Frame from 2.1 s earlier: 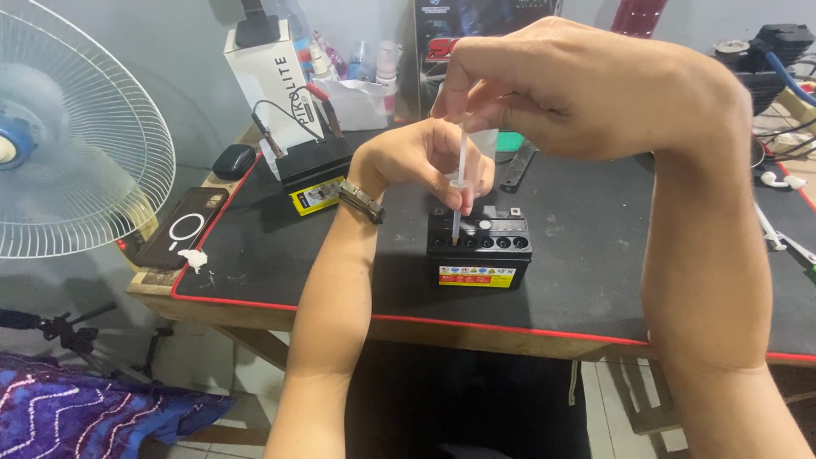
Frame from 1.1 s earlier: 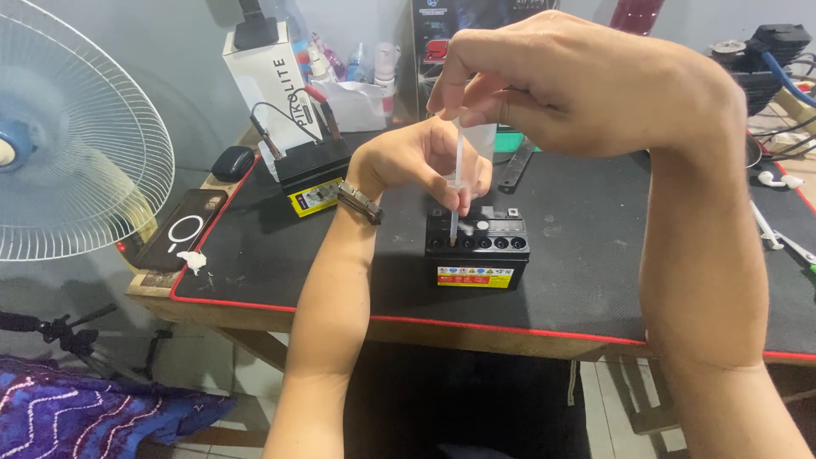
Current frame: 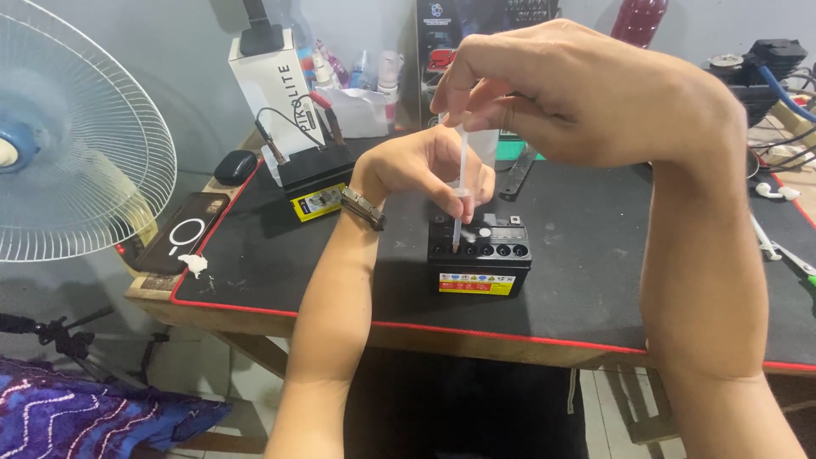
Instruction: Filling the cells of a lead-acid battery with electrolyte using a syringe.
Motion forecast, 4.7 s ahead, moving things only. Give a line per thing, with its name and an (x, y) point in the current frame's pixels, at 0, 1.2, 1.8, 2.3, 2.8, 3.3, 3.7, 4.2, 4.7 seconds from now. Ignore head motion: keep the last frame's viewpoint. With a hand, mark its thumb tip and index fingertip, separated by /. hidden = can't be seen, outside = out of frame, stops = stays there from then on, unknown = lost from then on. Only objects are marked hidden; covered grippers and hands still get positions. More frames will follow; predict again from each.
small clear plastic syringe: (459, 201) (434, 119) (425, 120) (443, 97) (499, 34) (487, 36) (481, 46) (475, 66) (473, 68)
left hand: (463, 216)/(464, 212) (432, 113)/(440, 112) (417, 132)/(425, 91) (414, 96)/(441, 77) (369, 37)/(398, 85) (374, 37)/(395, 86) (373, 41)/(399, 85) stops
right hand: (501, 97)/(456, 107) (428, 117)/(453, 55) (414, 121)/(450, 44) (434, 96)/(454, 88) outside/(554, 6) (485, 12)/(503, 36) (468, 32)/(489, 30) (461, 56)/(492, 53) (460, 58)/(489, 56)

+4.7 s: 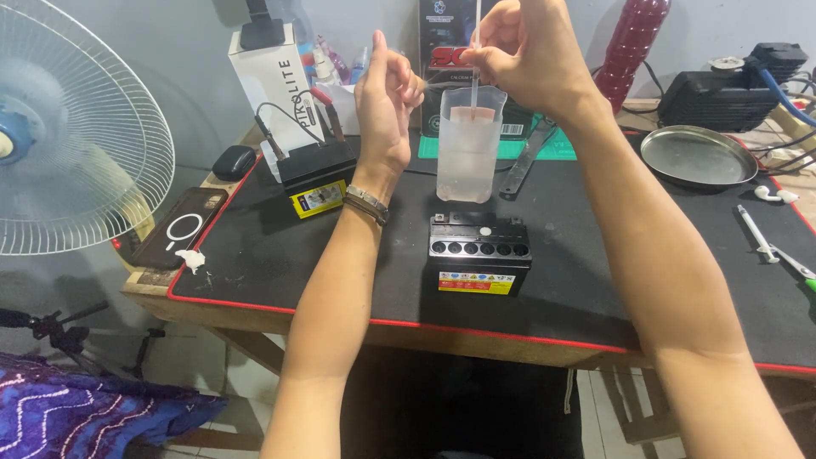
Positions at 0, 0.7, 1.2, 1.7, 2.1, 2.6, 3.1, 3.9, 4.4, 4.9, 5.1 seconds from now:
small clear plastic syringe: (476, 64) (477, 63) (478, 59) (514, 35) (493, 102) (461, 142) (451, 149) (445, 189) (442, 196) (443, 198) (442, 204)
left hand: (379, 38)/(404, 81) (380, 37)/(404, 82) (382, 38)/(405, 83) (377, 35)/(397, 81) (417, 60)/(408, 100) (438, 175)/(456, 156) (448, 176)/(446, 171) (438, 221)/(445, 214) (438, 223)/(446, 215) (436, 233)/(447, 222) (429, 231)/(449, 219)
right hand: (462, 54)/(491, 52) (463, 49)/(471, 17) (471, 36)/(481, 26) outside/(567, 42) (491, 60)/(498, 63) (466, 122)/(468, 116) (451, 136)/(456, 124) (452, 162)/(450, 168) (454, 170)/(450, 178) (455, 171)/(446, 184) (454, 177)/(442, 189)

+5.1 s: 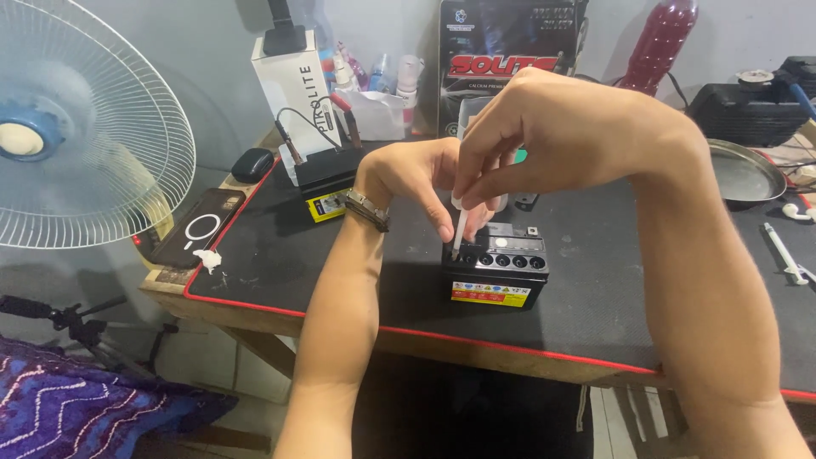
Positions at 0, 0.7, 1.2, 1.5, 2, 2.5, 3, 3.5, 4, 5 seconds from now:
left hand: (448, 244)/(469, 232) (454, 232)/(466, 228) (454, 228)/(463, 225) (454, 225)/(461, 226) (452, 230)/(475, 218) (461, 226)/(467, 224) (461, 230)/(457, 212) (455, 231)/(459, 211) (455, 225)/(465, 213) (460, 227)/(472, 213)
right hand: (476, 191)/(464, 202) (481, 180)/(464, 203) (476, 190)/(453, 206) (476, 186)/(459, 203) (482, 182)/(458, 206) (482, 190)/(462, 202) (476, 196)/(463, 215) (461, 206)/(456, 225) (471, 190)/(475, 215) (504, 181)/(473, 198)

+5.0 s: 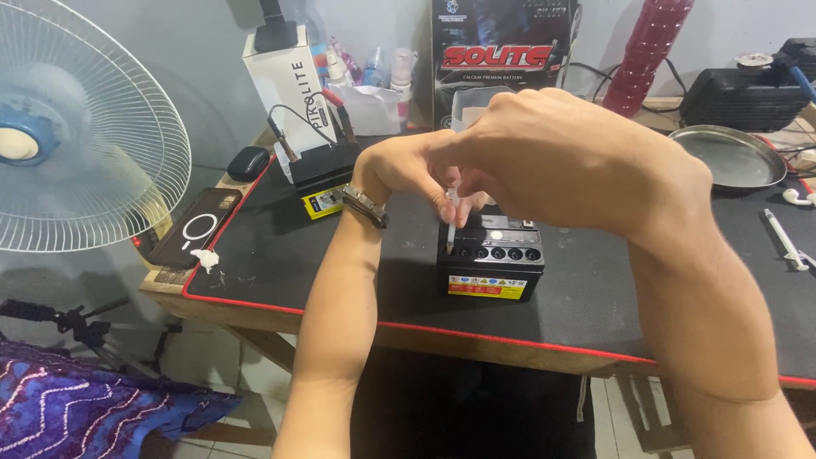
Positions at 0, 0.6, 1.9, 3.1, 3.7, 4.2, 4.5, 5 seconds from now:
left hand: (454, 221)/(467, 207) (454, 223)/(495, 183) (454, 220)/(461, 218) stops
right hand: (496, 173)/(466, 191) (514, 165)/(455, 193) (516, 162)/(461, 179) (518, 159)/(473, 166) (510, 163)/(477, 153) (507, 157)/(488, 149) (513, 155)/(483, 151) (529, 146)/(478, 148)

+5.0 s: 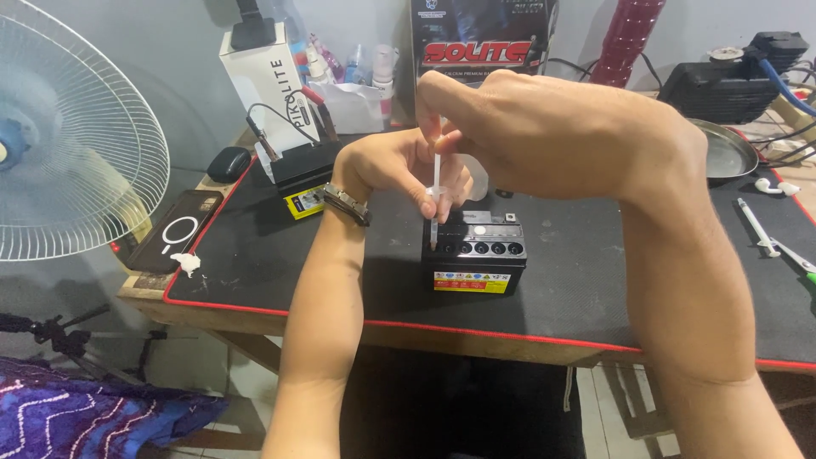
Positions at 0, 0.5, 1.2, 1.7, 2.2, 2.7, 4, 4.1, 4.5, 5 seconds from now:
small clear plastic syringe: (435, 200) (433, 200) (432, 195) (421, 109) (413, 102) (415, 100) (477, 31) (474, 36) (464, 59) (466, 57)
left hand: (432, 216)/(437, 213) (433, 217)/(432, 213) (431, 214)/(437, 212) (425, 119)/(422, 121) (408, 108)/(406, 110) (413, 105)/(427, 61) (357, 28)/(400, 73) (359, 28)/(399, 72) stops
right hand: (507, 140)/(457, 143) (488, 131)/(455, 133) (480, 119)/(460, 111) (426, 114)/outside (422, 98)/outside (415, 93)/(426, 28) (473, 15)/(489, 6) (464, 29)/(489, 16) (454, 48)/outside (451, 44)/(472, 26)

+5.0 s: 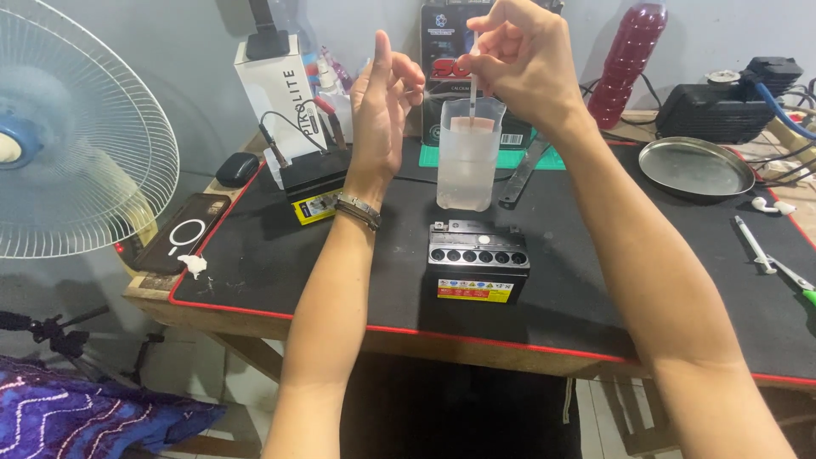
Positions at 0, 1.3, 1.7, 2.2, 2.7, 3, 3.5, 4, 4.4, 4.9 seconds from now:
small clear plastic syringe: (474, 71) (465, 187) (461, 201) (459, 211) (460, 211) (463, 210) (460, 210) stops
left hand: (381, 40)/(413, 86) (440, 204)/(460, 182) (453, 212)/(462, 198) (453, 218)/(461, 205) (452, 224)/(462, 215) (454, 228)/(469, 221) (454, 230)/(468, 219) (460, 224)/(465, 220) (457, 226)/(472, 209) (456, 226)/(469, 221)
right hand: (461, 59)/(481, 42) (466, 160)/(468, 173) (478, 168)/(467, 192) (473, 185)/(464, 201) (469, 180)/(470, 197) (486, 168)/(475, 201) (477, 177)/(468, 198) (474, 186)/(462, 199) (473, 183)/(457, 192) (478, 183)/(462, 203)

